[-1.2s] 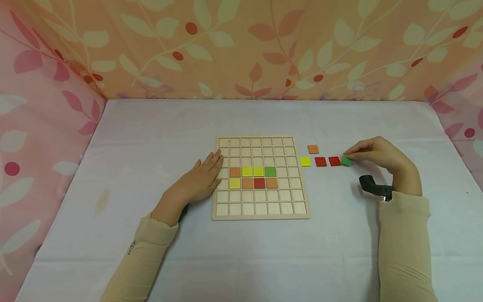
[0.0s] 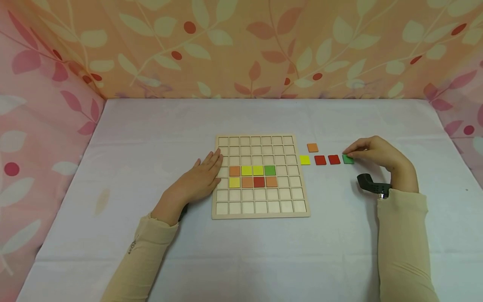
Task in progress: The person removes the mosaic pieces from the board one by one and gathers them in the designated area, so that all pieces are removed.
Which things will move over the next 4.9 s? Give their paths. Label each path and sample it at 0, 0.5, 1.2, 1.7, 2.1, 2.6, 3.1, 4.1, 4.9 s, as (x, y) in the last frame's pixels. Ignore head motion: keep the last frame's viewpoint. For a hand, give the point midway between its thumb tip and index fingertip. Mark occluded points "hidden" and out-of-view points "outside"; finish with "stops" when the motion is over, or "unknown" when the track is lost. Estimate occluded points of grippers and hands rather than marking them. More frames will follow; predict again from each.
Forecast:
right hand: (348, 154) (348, 156) (349, 150) (345, 148) (340, 149) (333, 149) (327, 150) (302, 157) (269, 158)

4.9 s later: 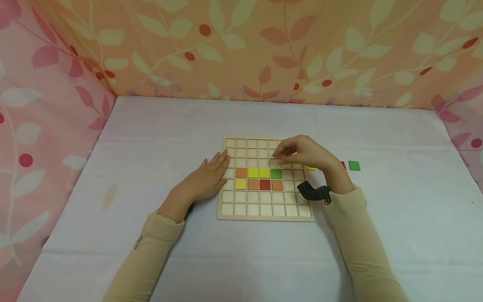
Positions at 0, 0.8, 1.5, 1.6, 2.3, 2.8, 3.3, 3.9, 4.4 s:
right hand: (276, 161) (252, 162) (242, 170) stops

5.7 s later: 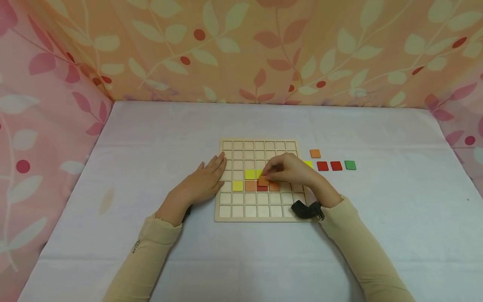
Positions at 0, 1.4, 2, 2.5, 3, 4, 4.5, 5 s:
orange square tile: (263, 181) (291, 188) (302, 185) (307, 182) (310, 182) stops
right hand: (263, 178) (293, 186) (302, 183) (309, 181) (312, 179) stops

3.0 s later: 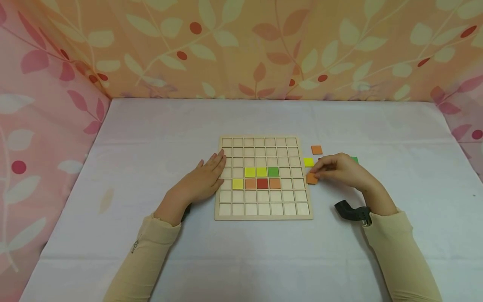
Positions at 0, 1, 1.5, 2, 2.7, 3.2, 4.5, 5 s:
right hand: (314, 176) (313, 175) (313, 175) (313, 175) (314, 175) (313, 174) (271, 165) (255, 164)

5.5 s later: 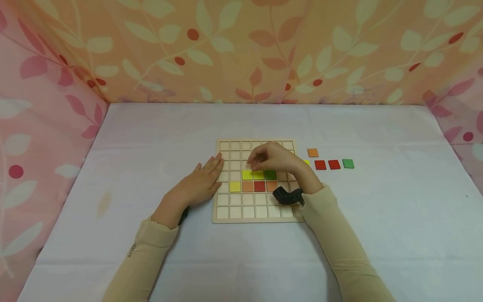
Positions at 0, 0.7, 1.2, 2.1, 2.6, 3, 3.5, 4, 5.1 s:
yellow square tile: (247, 174) (247, 174) (247, 174) (247, 176) (247, 175) (247, 175) (247, 176) (246, 172) (267, 175)
right hand: (249, 168) (247, 170) (247, 169) (246, 174) (246, 174) (245, 173) (244, 173) (245, 169) (266, 172)

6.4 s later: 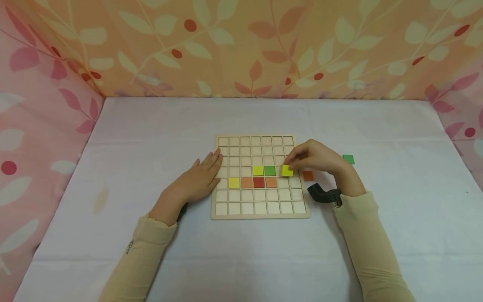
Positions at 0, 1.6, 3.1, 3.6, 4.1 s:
yellow square tile: (288, 170) (316, 175) (325, 175) stops
right hand: (287, 167) (316, 171) (324, 173) stops

